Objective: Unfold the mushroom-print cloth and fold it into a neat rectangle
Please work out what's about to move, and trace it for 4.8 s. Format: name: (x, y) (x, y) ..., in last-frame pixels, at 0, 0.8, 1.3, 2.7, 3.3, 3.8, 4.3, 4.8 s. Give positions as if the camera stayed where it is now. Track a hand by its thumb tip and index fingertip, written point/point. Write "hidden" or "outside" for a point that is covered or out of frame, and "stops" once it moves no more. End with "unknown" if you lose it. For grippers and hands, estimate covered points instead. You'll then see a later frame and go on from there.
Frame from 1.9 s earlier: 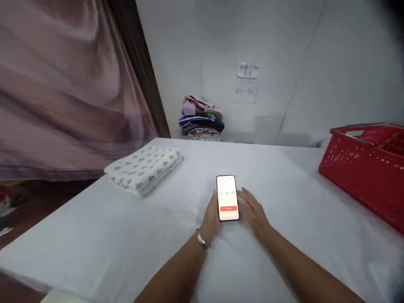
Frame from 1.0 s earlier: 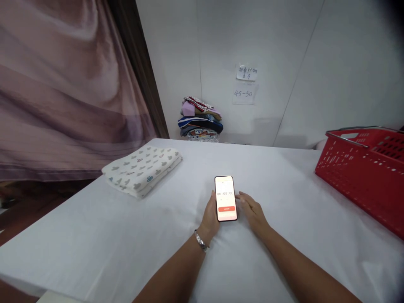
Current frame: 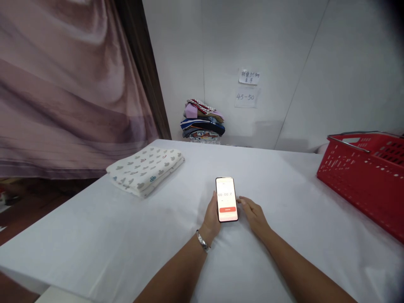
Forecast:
smartphone with lit screen: (227, 199) (226, 199) (227, 199) (226, 200) (227, 200) (227, 201) (230, 202) (237, 205)
left hand: (216, 192)/(230, 193) (216, 191)/(228, 191) (216, 191)/(229, 191) (215, 192)/(228, 192) (215, 191)/(229, 192) (216, 191)/(227, 191) (218, 194)/(230, 192) (224, 197)/(238, 196)
right hand: (243, 201)/(236, 201) (243, 202)/(236, 203) (244, 202)/(237, 202) (243, 203)/(240, 194) (243, 203)/(242, 192) (243, 203)/(242, 191) (247, 207)/(244, 193) (251, 204)/(244, 197)

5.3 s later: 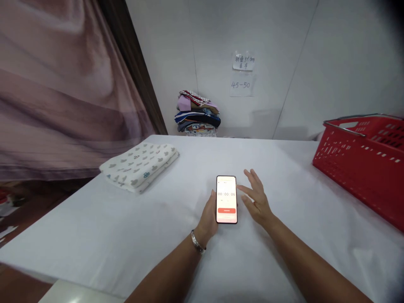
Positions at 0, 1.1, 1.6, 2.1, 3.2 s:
smartphone with lit screen: (227, 199) hidden hidden (70, 233) (70, 229)
white mushroom-print cloth: (140, 163) (140, 163) (140, 163) (140, 163) (167, 164)
right hand: (241, 195)/(235, 188) (237, 209)/(232, 202) unknown

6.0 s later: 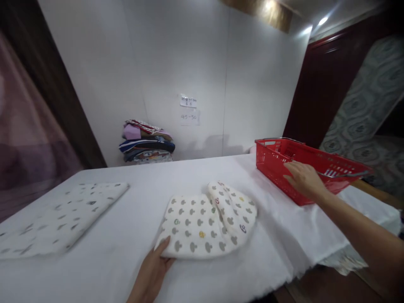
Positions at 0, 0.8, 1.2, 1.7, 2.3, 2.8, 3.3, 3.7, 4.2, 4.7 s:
white mushroom-print cloth: (205, 223) (199, 227) (203, 226) (200, 190) (197, 193) (197, 210) (198, 209) (196, 210) (195, 210) (202, 212)
left hand: (173, 237)/(171, 229) (136, 249)/(135, 251) (165, 213)/(160, 214) (147, 160)/(146, 163) (137, 194)/(136, 194) (210, 241)/(213, 234) unknown
right hand: (283, 178)/(281, 170) (251, 206)/(247, 201) (221, 185)/(217, 180) (227, 157)/(230, 156) (239, 208)/(231, 203) (239, 238)/(238, 243) (248, 214)/(245, 214) (223, 217)/(221, 219) (231, 227)/(231, 225) (241, 230)/(236, 231)

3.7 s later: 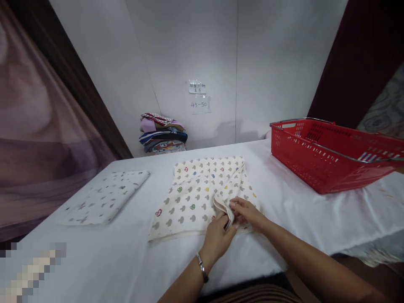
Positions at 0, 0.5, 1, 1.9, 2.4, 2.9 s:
white mushroom-print cloth: (205, 195) (205, 195) (210, 197) (201, 195) (201, 194) (208, 210)
left hand: (237, 224)/(239, 223) (228, 211)/(224, 220) (175, 192)/(177, 194) (220, 224)/(226, 213) (208, 204)/(207, 196) (128, 224)/(123, 223)
right hand: (231, 203)/(230, 205) (239, 212)/(239, 210) (248, 215)/(244, 216) (229, 213)/(229, 197) (240, 195)/(239, 199) (294, 200)/(289, 196)

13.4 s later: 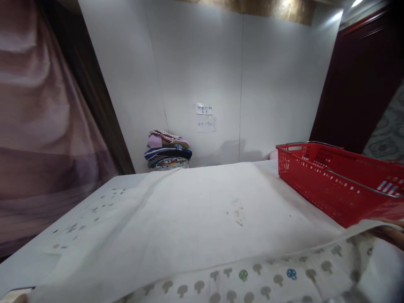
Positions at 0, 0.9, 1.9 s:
white mushroom-print cloth: hidden (204, 186) (215, 222)

